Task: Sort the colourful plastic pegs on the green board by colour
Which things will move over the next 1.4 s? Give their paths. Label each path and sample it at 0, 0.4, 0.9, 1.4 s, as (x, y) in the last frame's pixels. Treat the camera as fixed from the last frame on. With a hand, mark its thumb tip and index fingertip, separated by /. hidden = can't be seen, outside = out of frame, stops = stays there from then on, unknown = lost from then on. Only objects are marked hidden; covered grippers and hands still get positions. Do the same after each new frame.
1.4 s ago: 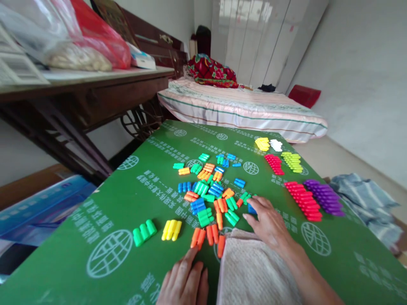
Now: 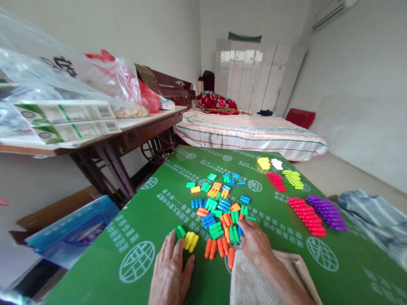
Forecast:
yellow triple peg block: (191, 241) (206, 237) (206, 239) (205, 235)
green triple peg block: (179, 232) (201, 224) stops
left hand: (187, 255)/(181, 241) (202, 244)/(201, 231) (204, 245)/(202, 234) (203, 241)/(201, 231)
right hand: (246, 236)/(237, 223) (240, 229)/(233, 219) (243, 236)/(238, 224) (242, 238)/(238, 225)

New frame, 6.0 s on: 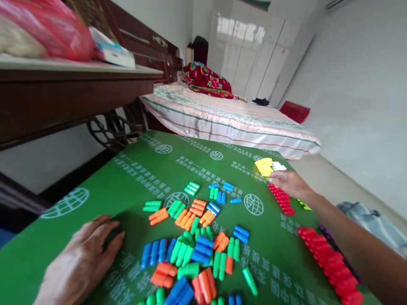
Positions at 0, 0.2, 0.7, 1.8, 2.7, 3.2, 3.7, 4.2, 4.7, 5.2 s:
blue double peg block: (241, 234) (241, 234) (241, 234) (239, 231) (248, 223) (246, 225) stops
blue peg block: (179, 293) (179, 293) (179, 293) (179, 293) (179, 293) (179, 293) (179, 293) (232, 229) (258, 212) (251, 192)
left hand: (119, 236)/(120, 226) (122, 230)/(121, 219) (145, 203)/(139, 196) (147, 200)/(139, 194) (150, 201)/(141, 194) (152, 203)/(144, 196) (151, 204)/(144, 197) (151, 204)/(143, 197) (151, 203)/(143, 196) (149, 200)/(140, 194)
right hand: (268, 180)/(267, 180) (259, 215)/(256, 210) (245, 264)/(240, 249) (242, 237)/(236, 235) (250, 227)/(243, 220) (232, 243)/(226, 229) (200, 270)/(195, 256) (229, 234)/(229, 230) (257, 214)/(258, 212) (252, 196)/(250, 191)

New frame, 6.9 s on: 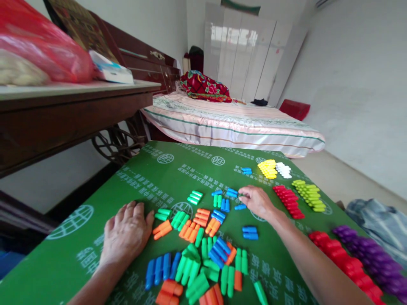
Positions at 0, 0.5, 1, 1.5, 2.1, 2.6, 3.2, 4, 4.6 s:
single blue peg: (240, 207) (238, 207) (249, 177) stops
blue double peg block: (231, 193) (231, 193) (231, 193) (231, 193) (231, 193) (246, 185) (250, 179) stops
right hand: (241, 196)/(237, 193) (239, 208)/(235, 206) (252, 179)/(247, 176) (252, 179)/(249, 175) (242, 191)/(231, 186) (245, 190)/(246, 190) (248, 183)/(251, 180) stops

